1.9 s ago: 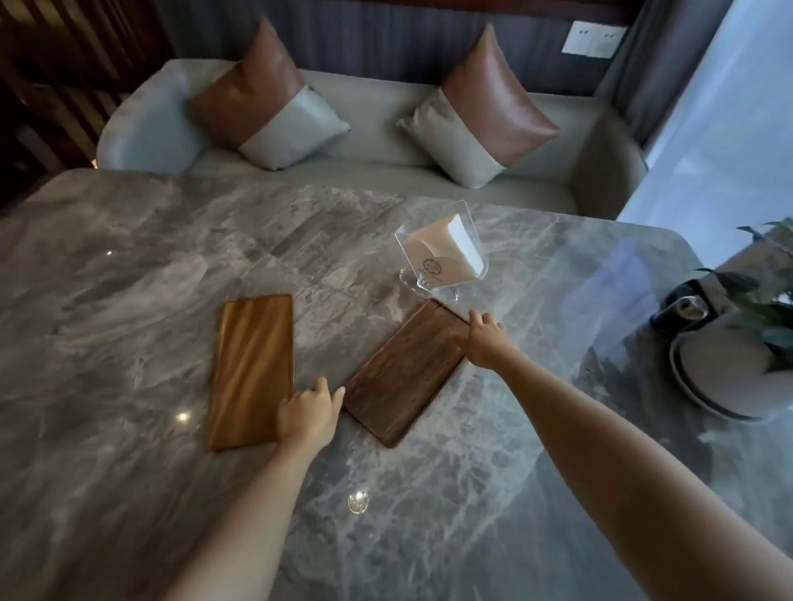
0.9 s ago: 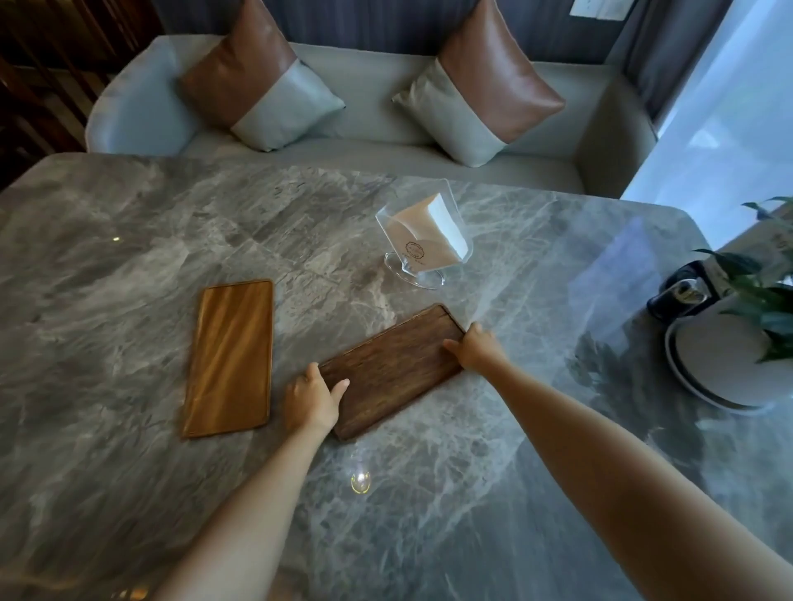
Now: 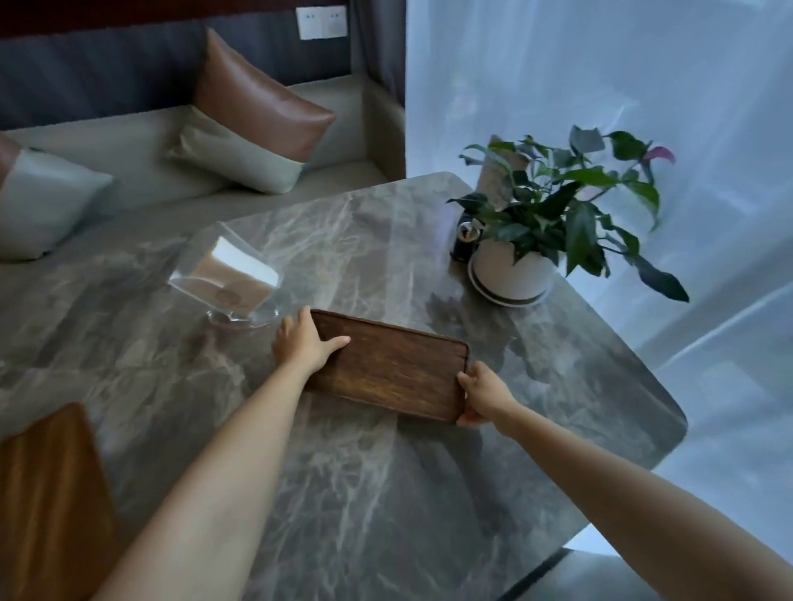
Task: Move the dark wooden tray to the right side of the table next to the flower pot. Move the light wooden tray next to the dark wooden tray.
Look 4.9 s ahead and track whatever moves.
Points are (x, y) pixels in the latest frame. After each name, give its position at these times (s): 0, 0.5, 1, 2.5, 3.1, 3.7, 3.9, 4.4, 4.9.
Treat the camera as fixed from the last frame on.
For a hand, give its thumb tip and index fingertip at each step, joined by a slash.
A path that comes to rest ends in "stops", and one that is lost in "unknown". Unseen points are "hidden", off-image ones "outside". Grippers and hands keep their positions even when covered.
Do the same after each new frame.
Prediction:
dark wooden tray: (387, 366) (450, 335) (457, 323) (451, 306) stops
light wooden tray: (52, 514) (52, 514) (52, 514) (52, 514) (52, 514) (52, 514) (52, 514) (55, 515) (92, 528)
left hand: (347, 336)/(304, 310) (427, 290)/(399, 264) (447, 283)/(419, 259) (322, 266)/(299, 228) outside outside outside (50, 594)/outside outside
right hand: (458, 370)/(460, 380) (502, 370)/(499, 378) (499, 357)/(494, 365) (409, 274)/(439, 238) (60, 348)/(64, 274) outside (14, 454)/(13, 407) (47, 449)/(58, 402) (131, 445)/(167, 406)

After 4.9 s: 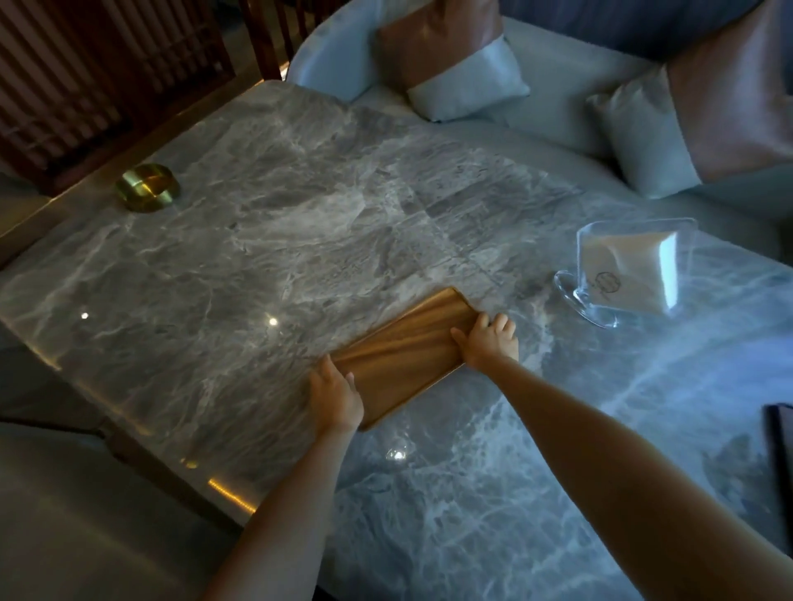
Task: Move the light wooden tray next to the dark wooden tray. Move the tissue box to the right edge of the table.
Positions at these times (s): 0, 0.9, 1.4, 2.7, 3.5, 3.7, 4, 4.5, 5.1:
light wooden tray: (403, 357) (597, 395) (709, 483) (736, 491) (744, 476) stops
clear acrylic tissue holder: (628, 271) (628, 271) (628, 271) (628, 271) (628, 271) (628, 271) (628, 271) (624, 270) (621, 305)
left hand: (348, 372)/(322, 354) (544, 329)/(531, 299) (700, 377)/(690, 358) (751, 404)/(762, 381) (721, 341)/(704, 307) (657, 291)/(669, 230) (614, 259)/(621, 177) (608, 275)/(630, 206) (613, 305)/(613, 251)
right hand: (454, 326)/(485, 318) (683, 467)/(686, 478) (764, 600)/(755, 600) (760, 585)/(738, 585) outside (763, 322)/outside (672, 275)/(768, 223) (630, 292)/(694, 234) (639, 330)/(688, 267)

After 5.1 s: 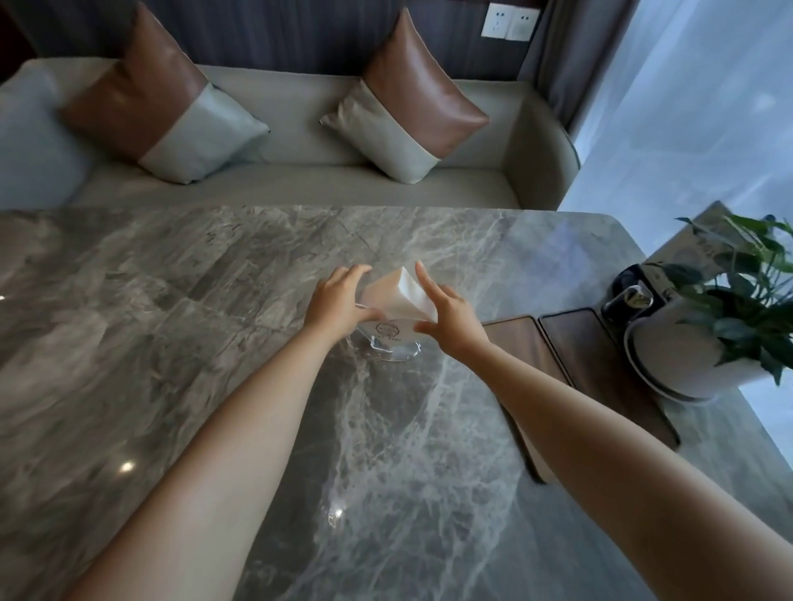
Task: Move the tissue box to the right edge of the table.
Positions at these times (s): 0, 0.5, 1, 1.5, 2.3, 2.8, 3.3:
clear acrylic tissue holder: (396, 309) (429, 394) (478, 500) (691, 531) outside outside outside
left hand: (386, 314)/(366, 266) (417, 418)/(394, 358) (469, 534)/(442, 454) (688, 567)/(664, 476) outside outside outside
right hand: (415, 325)/(420, 258) (455, 424)/(462, 346) (511, 542)/(553, 456) (728, 592)/outside outside outside outside

